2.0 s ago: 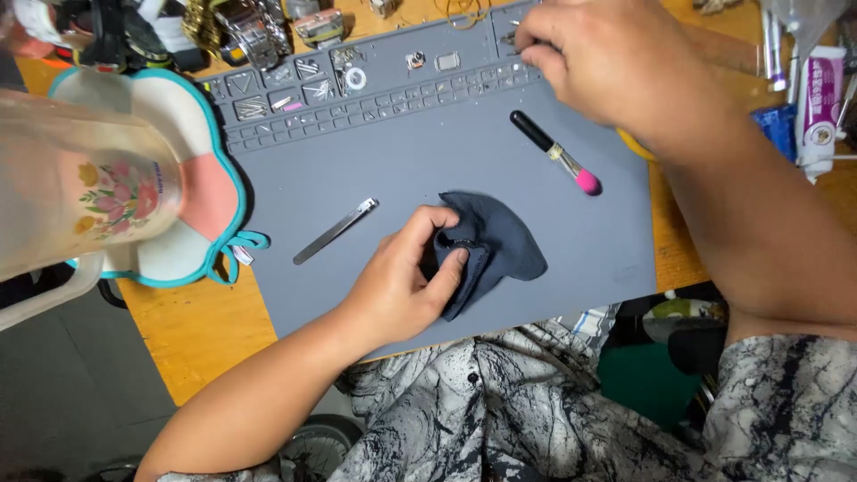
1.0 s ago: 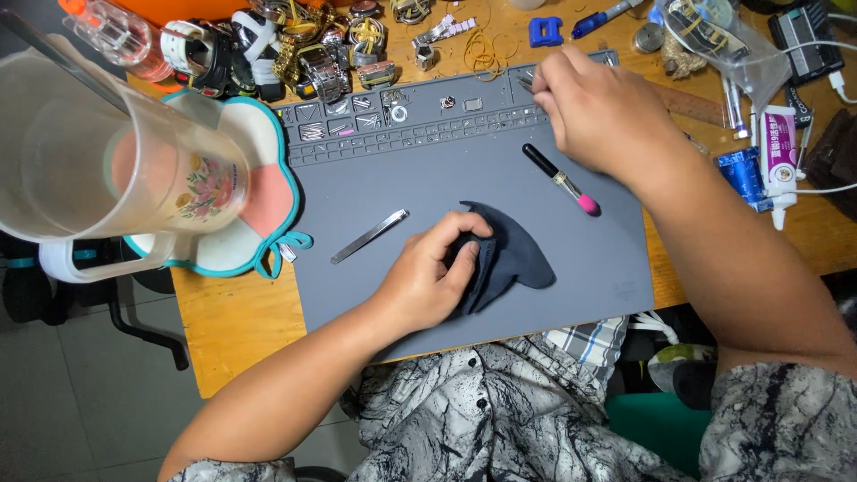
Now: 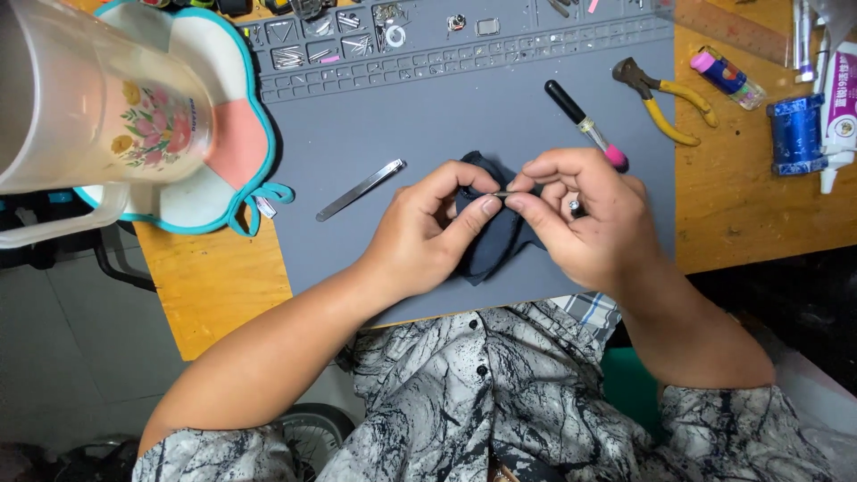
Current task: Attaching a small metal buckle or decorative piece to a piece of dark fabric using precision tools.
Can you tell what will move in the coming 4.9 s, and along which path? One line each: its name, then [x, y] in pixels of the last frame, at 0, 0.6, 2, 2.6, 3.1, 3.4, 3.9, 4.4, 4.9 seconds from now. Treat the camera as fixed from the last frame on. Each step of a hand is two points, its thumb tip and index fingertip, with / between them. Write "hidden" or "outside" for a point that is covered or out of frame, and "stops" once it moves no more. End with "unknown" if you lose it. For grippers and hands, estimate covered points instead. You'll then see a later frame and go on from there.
dark navy cloth: [493, 234] [502, 229] [518, 204] [505, 169] [502, 163] [497, 169] [500, 169] [504, 168] [504, 162]
gray precision screwdriver: [576, 206] [567, 203] [713, 190] [595, 233] [609, 200] [597, 200] [594, 201] [597, 203] [579, 218]
small screwdriver bit: [503, 195] [500, 188] [597, 122] [513, 174] [520, 164] [516, 166] [513, 166] [515, 168] [491, 184]
left hand: [488, 200]/[493, 190] [487, 191]/[487, 181] [487, 198]/[492, 149] [470, 200]/[487, 176] [468, 212]/[499, 198] [454, 237]/[446, 237] [459, 196]/[461, 195] [469, 199]/[481, 183] [455, 222]/[476, 189]
right hand: [520, 191]/[532, 175] [548, 205]/[547, 186] [608, 167]/[604, 131] [533, 210]/[526, 184] [540, 179]/[550, 168] [532, 180]/[542, 178] [531, 180]/[538, 176] [532, 183]/[541, 178] [509, 217]/[521, 193]

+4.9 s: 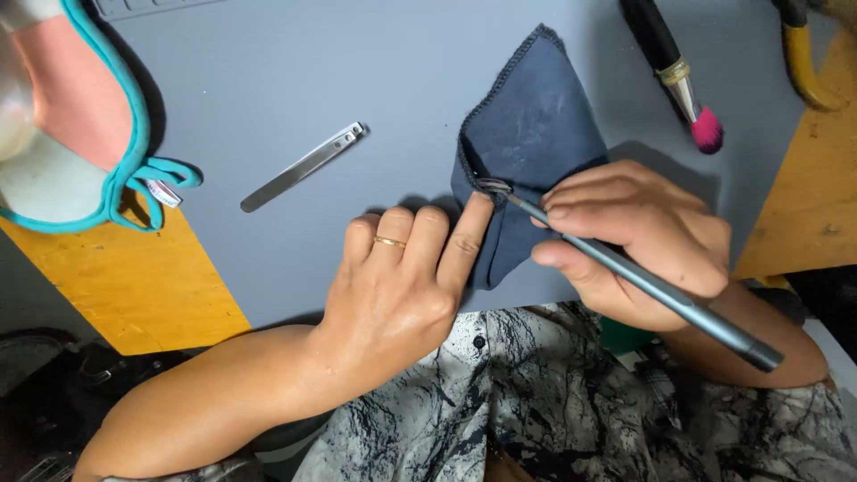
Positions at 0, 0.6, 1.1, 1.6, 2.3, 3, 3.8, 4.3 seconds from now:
dark navy cloth: [529, 147] [519, 127] [520, 133] [515, 143] [512, 164] [516, 168] [522, 162] [526, 149]
gray precision screwdriver: [643, 281] [652, 269] [643, 274] [651, 268] [668, 243] [670, 249] stops
right hand: [527, 254]/[552, 216] [538, 250]/[566, 206] [539, 249]/[561, 208] [530, 233]/[544, 205] [529, 216]/[545, 209] [524, 218]/[546, 211] [526, 224]/[543, 204] [545, 220]/[558, 199]

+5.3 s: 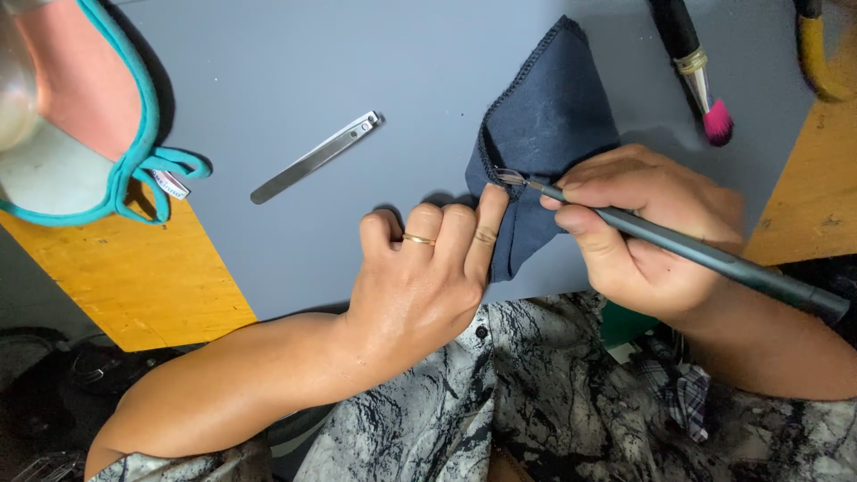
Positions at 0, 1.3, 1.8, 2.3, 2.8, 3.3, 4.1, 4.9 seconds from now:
dark navy cloth: [538, 137] [545, 138] [541, 139] [549, 156] [548, 171] stops
small rectangular metal buckle: [509, 175] [508, 175] [509, 180] hidden hidden hidden [584, 180] [560, 156]
gray precision screwdriver: [684, 245] [677, 236] [684, 250] outside [783, 206] outside outside outside
small screwdriver bit: [522, 181] [523, 180] [521, 186] [823, 172] [598, 108] [666, 102] [705, 35] hidden
left hand: [464, 238]/[496, 180] [464, 236]/[495, 178] [462, 238]/[490, 183] [452, 276]/[492, 224] [286, 84]/[288, 41] outside [529, 226]/[559, 176] [549, 183]/[532, 157]
right hand: [558, 207]/[569, 191] [561, 210]/[573, 190] [546, 207]/[553, 199] outside/[837, 191] [658, 179]/[653, 129] [727, 169]/[710, 143] [766, 111]/[741, 89] outside

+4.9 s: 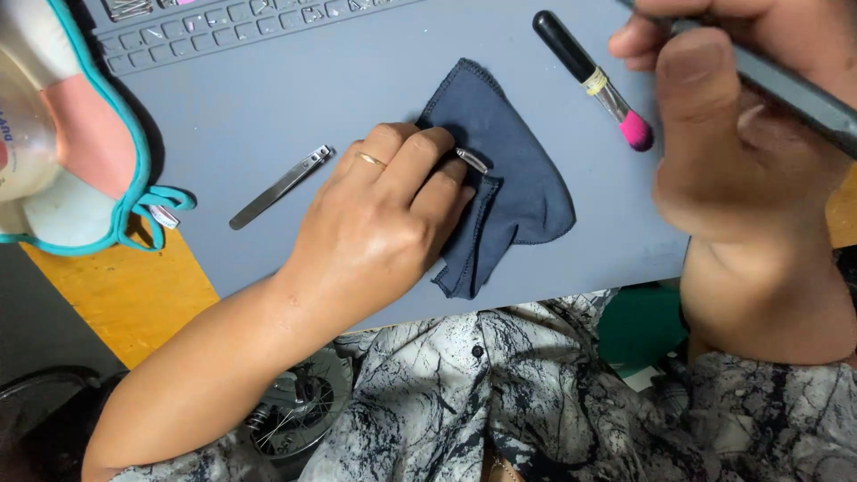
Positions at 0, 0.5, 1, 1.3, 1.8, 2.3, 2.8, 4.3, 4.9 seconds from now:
small rectangular metal buckle: [471, 161] [480, 149] [469, 153] [469, 153] [469, 153] [473, 149] [459, 130] stops
gray precision screwdriver: [770, 80] [770, 113] [584, 155] [579, 156] [588, 156] [595, 154] [599, 154] [622, 137] [613, 139]
metal tweezers: [283, 187] [283, 187] [289, 178] [335, 204] [425, 172] [448, 151] [435, 137] [437, 145] [438, 147]
small screwdriver bit: hidden hidden [528, 28] [527, 29] hidden hidden hidden [473, 122] [470, 123]
left hand: [467, 184]/[451, 163] [453, 172]/[469, 145] [303, 195]/[262, 135] [322, 223]/[317, 195] [416, 193]/[411, 145] [422, 169]/[418, 163] [417, 140]/[407, 149] [408, 190]/[412, 132] [397, 188]/[412, 131]
right hand: [695, 41]/[653, 7] [682, 27]/[674, 9] [521, 125]/[524, 114] [510, 128]/[522, 120] [512, 128]/[528, 106] [517, 128]/[537, 110] [525, 127]/[541, 109] [521, 158]/[512, 114] [519, 145]/[510, 110]

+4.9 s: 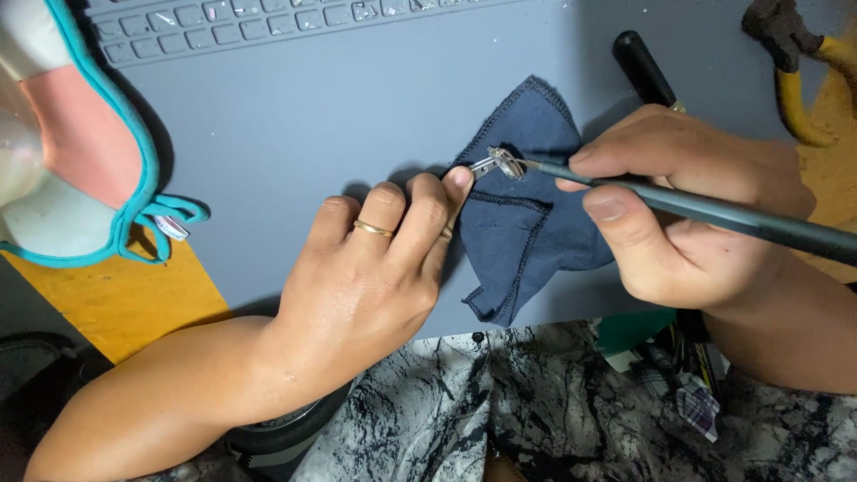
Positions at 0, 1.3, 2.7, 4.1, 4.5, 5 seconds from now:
gray precision screwdriver: [707, 209] [696, 239] [699, 260] [706, 223] [699, 214] [695, 203]
small screwdriver bit: [532, 163] [530, 171] [516, 187] [531, 178] [532, 169] [531, 169]
left hand: [439, 226]/[461, 164] [434, 223]/[461, 163] [415, 227]/[455, 170] [429, 228]/[455, 168] [429, 221]/[458, 166] [422, 218]/[458, 166]
right hand: [590, 198]/[579, 153] [586, 233]/[565, 182] [555, 218]/[541, 197] [581, 220]/[563, 182] [578, 213]/[562, 176] [588, 215]/[566, 179]

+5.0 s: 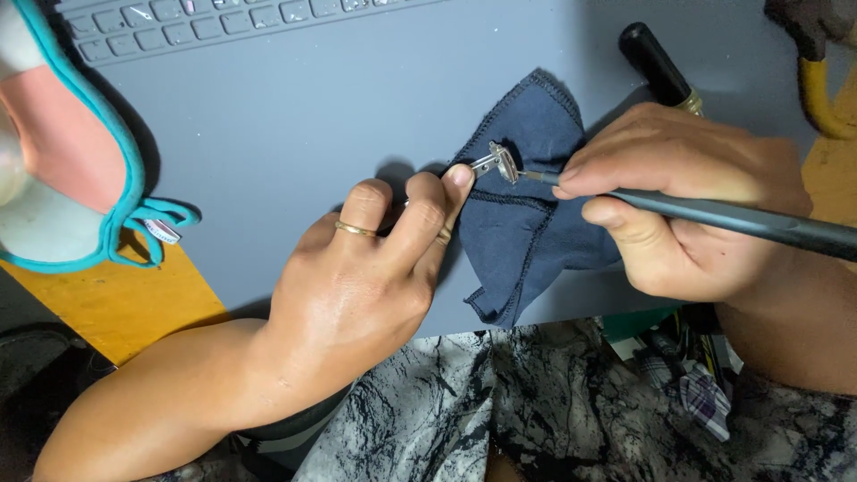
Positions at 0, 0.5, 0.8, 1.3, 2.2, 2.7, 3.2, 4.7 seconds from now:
small rectangular metal buckle: [503, 162] [505, 160] [507, 168] [465, 114] [460, 223] [457, 296] [467, 353] [435, 296]
gray precision screwdriver: [710, 213] [710, 238] [732, 193] [742, 206] [707, 201] [641, 156] [576, 110] [576, 110]
metal tweezers: [479, 167] [480, 164] [480, 167] [449, 160] [318, 175] [249, 182] stops
small screwdriver bit: [532, 175] [529, 177] [572, 142] [571, 149] [593, 160] [685, 34] [546, 72] [546, 72]
left hand: [419, 221]/[456, 166] [417, 220]/[458, 169] [422, 220]/[460, 164] [368, 213]/[427, 157] [427, 204]/[481, 145] [455, 303]/[456, 243] [441, 378]/[453, 369] [428, 324]/[380, 272]
right hand: [593, 220]/[571, 180] [575, 222]/[561, 187] [626, 185]/[611, 151] [629, 204]/[613, 153] [644, 244]/[625, 218] [701, 189]/[637, 149] [455, 353]/[427, 318] [480, 314]/[464, 277]

